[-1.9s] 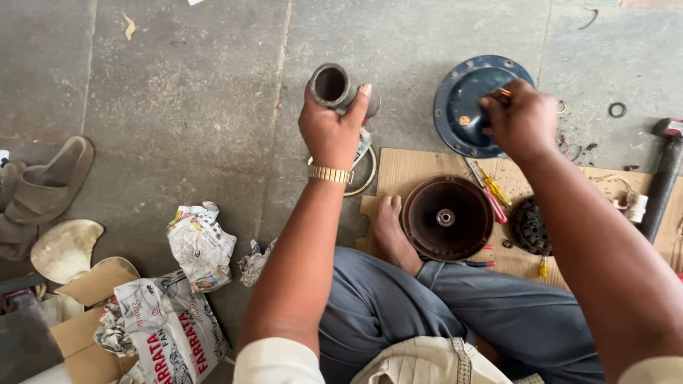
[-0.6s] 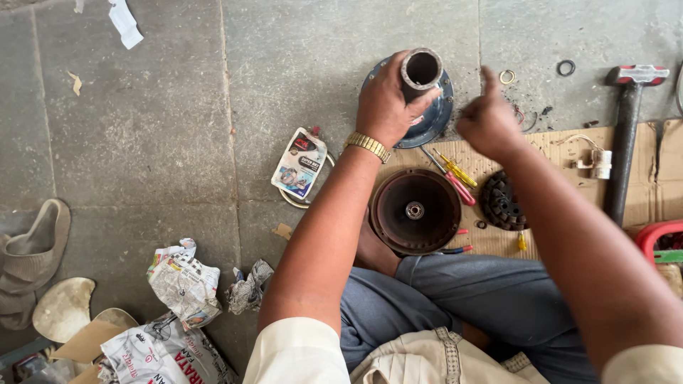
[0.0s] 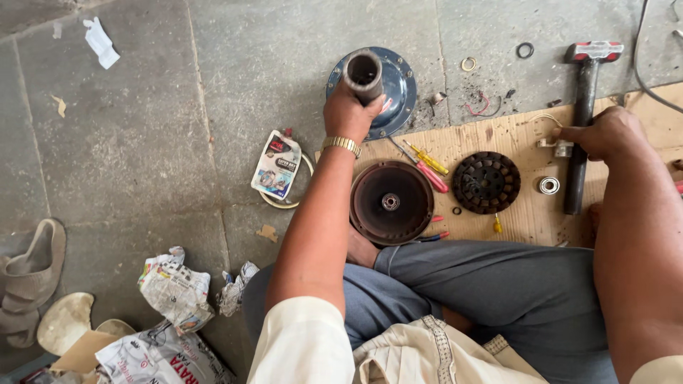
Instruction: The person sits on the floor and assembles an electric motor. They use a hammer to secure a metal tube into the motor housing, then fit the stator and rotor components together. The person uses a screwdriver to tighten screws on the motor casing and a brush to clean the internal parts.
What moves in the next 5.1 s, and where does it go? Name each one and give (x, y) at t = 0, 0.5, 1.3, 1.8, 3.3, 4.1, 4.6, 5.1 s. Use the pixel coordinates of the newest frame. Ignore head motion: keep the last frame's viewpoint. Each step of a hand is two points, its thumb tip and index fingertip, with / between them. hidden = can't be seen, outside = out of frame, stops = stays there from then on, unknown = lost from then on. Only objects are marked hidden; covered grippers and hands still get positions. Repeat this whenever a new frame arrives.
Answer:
grey metal tube: (365, 81) (364, 82) (375, 83) (373, 79) (368, 82) (350, 98) (204, 200) (231, 245)
hammer with red head: (584, 112) (580, 111) (399, 106) (368, 110) (353, 138) (614, 86) (617, 94) (617, 94)
white grease pouch with red cap: (276, 164) (276, 164) (276, 164) (276, 164) (276, 164) (276, 164) (276, 164) (280, 185)
left hand: (383, 99)/(364, 79) (383, 104)/(355, 78) (389, 101)/(365, 73) (389, 101)/(365, 72) (385, 104)/(361, 80) (386, 102)/(357, 75) (229, 220)/(207, 222) (286, 197)/(250, 178)
right hand: (556, 137)/(593, 145) (562, 125)/(580, 118) (460, 137)/(454, 77) (458, 135)/(460, 81) (443, 147)/(449, 96) (599, 109)/(618, 96) (551, 116)/(578, 87) (504, 136)/(522, 107)

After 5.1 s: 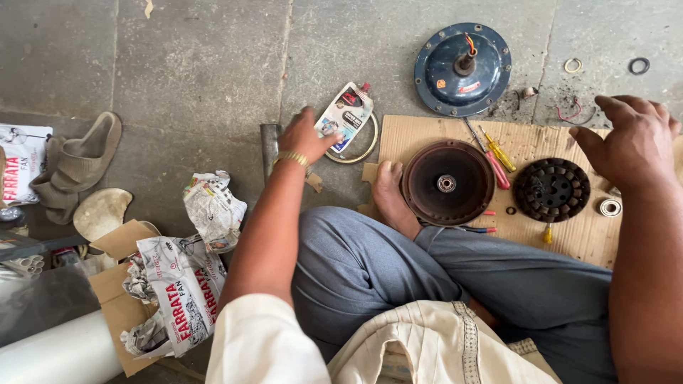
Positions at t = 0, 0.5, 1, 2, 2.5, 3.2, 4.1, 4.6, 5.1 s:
blue motor cover with copper-wound stator: (462, 69) (462, 69) (462, 69) (462, 69) (447, 62) (412, 125) (439, 206) (446, 215) (461, 197)
white grease pouch with red cap: (345, 116) (302, 118) (286, 131) stops
brass-coloured rotor ring: (350, 135) (350, 135) (355, 127) (582, 130) (627, 86) (526, 183) (350, 251) (389, 243) (444, 209)
left hand: (336, 140)/(308, 113) (287, 140)/(282, 137) (369, 166)/(355, 88) (511, 111)/(447, 58) (465, 40)/(441, 30) (364, 90)/(426, 83) (398, 169)/(451, 173) (425, 186)/(464, 192) (420, 190)/(465, 184)
right hand: (575, 133)/(605, 107) (563, 134)/(587, 106) (564, 138)/(587, 107) (570, 169)/(652, 86) (628, 130)/outside (480, 247)/(586, 115) (388, 288)/(387, 186) (420, 280)/(427, 189) (416, 272)/(477, 188)

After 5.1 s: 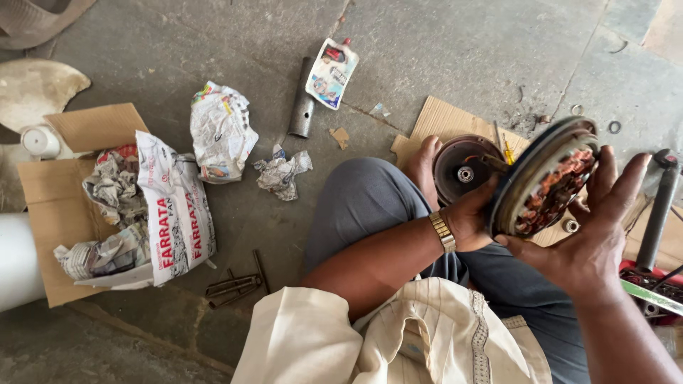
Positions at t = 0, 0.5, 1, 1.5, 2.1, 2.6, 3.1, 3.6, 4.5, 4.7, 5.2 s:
blue motor cover with copper-wound stator: (544, 179) (543, 199) (546, 205) (531, 198) (456, 78) (432, 93) (451, 121) (462, 122) (426, 101) (426, 105) (415, 128)
brass-coloured rotor ring: (549, 182) (544, 209) (545, 216) (528, 210) (450, 90) (431, 104) (456, 127) (472, 129) (430, 103) (429, 109) (419, 134)
cream-rimmed motor cover with dark brown inside: (467, 172) (467, 172) (467, 172) (467, 172) (467, 172) (467, 172) (467, 172) (467, 172) (464, 166) (495, 122) (479, 90)
small black washer: (514, 202) (514, 202) (514, 202) (514, 202) (514, 202) (509, 183) (500, 147) (481, 132) hidden hidden hidden
left hand: (497, 166)/(537, 171) (508, 176)/(560, 195) (511, 186)/(559, 201) (511, 170)/(564, 190) (421, 80)/(481, 63) (410, 85)/(455, 73) (438, 113)/(468, 102) (433, 122)/(466, 112) (407, 90)/(444, 71) (414, 92)/(445, 75) (402, 105)/(431, 93)
right hand: (498, 237)/(642, 160) (628, 158)/(623, 153) (523, 198)/(520, 194) (510, 199)/(511, 194) (570, 185)/(577, 178) (514, 200)/(508, 203) (503, 157)/(519, 144) (477, 140)/(495, 123) (486, 169)/(489, 169) (531, 124)/(533, 122) (497, 104)/(496, 79)

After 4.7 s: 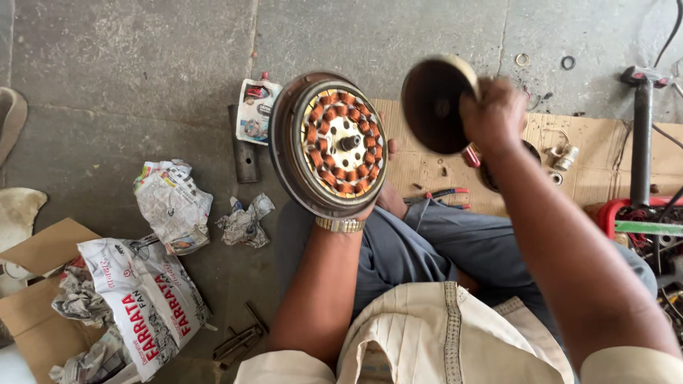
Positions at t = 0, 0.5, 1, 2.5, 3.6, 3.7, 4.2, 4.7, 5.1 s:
blue motor cover with copper-wound stator: (329, 145) (341, 158) (355, 154) (432, 173) (453, 172) (453, 171) (449, 166) (435, 165) (465, 170)
brass-coloured rotor ring: (339, 143) (352, 157) (365, 154) hidden hidden hidden hidden hidden hidden
cream-rimmed motor cover with dark brown inside: (440, 106) (415, 77) (577, 88) (459, 171) (486, 165) (487, 164) (471, 171) (453, 170) (502, 166)
left hand: (317, 133)/(343, 104) (325, 136)/(351, 113) (330, 136)/(364, 114) (403, 156)/(413, 141) (435, 157)/(429, 127) (436, 158)/(430, 126) (421, 152)/(422, 129) (405, 147)/(388, 125) (443, 152)/(434, 122)
right hand: (472, 101)/(474, 96) (433, 89)/(426, 63) (663, 91)/(615, 80) (491, 184)/(449, 133) (515, 185)/(462, 158) (509, 187)/(459, 162) (503, 192)/(464, 132) (474, 206)/(465, 132) (527, 204)/(465, 152)

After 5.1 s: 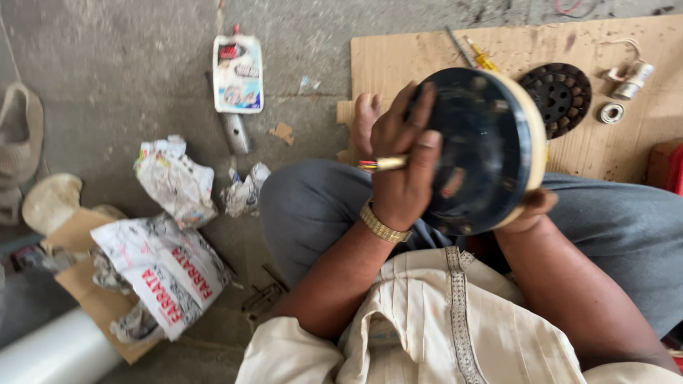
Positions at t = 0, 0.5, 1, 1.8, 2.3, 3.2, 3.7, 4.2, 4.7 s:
blue motor cover with copper-wound stator: (467, 151) (530, 180) (517, 195) (505, 202) (514, 187) (537, 211) (517, 205) (487, 214) (434, 184)
cream-rimmed motor cover with dark brown inside: (523, 141) (537, 178) (527, 183) (536, 173) (552, 161) (549, 194) (528, 192) (495, 202) (436, 185)
left hand: (433, 134)/(428, 89) (534, 246)/(522, 132) (540, 259)/(534, 159) (501, 251)/(481, 149) (527, 234)/(499, 137) (565, 274)/(551, 182) (551, 260)/(527, 171) (392, 202)/(412, 134) (388, 160)/(383, 144)
right hand: (542, 202)/(479, 119) (654, 175)/(538, 130) (626, 167)/(493, 139) (606, 216)/(456, 157) (606, 199)/(470, 149) (624, 174)/(507, 151) (596, 168)/(495, 157) (581, 167)/(484, 160) (526, 140)/(472, 131)

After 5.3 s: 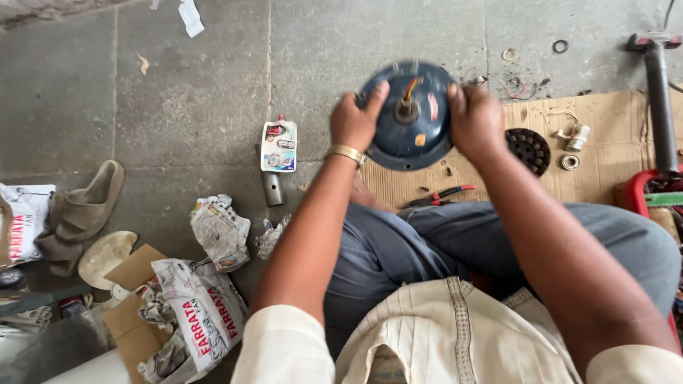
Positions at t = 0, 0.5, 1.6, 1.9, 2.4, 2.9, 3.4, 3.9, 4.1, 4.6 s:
blue motor cover with copper-wound stator: (408, 115) (399, 130) stops
cream-rimmed motor cover with dark brown inside: (408, 117) (399, 132) hidden hidden hidden hidden hidden hidden hidden hidden
left hand: (389, 89)/(365, 107) (387, 113)/(365, 128) (389, 107)/(360, 120) (388, 104)/(359, 120) (389, 106)/(362, 118) (403, 157)/(383, 102) stops
right hand: (452, 91)/(453, 99) (429, 110)/(433, 114) (418, 111)/(445, 112) (410, 108)/(439, 108) (410, 107)/(441, 106) (414, 107)/(424, 90) (385, 132)/(396, 117) (464, 136)/(470, 129) (462, 163)/(463, 152) (456, 151)/(461, 149)

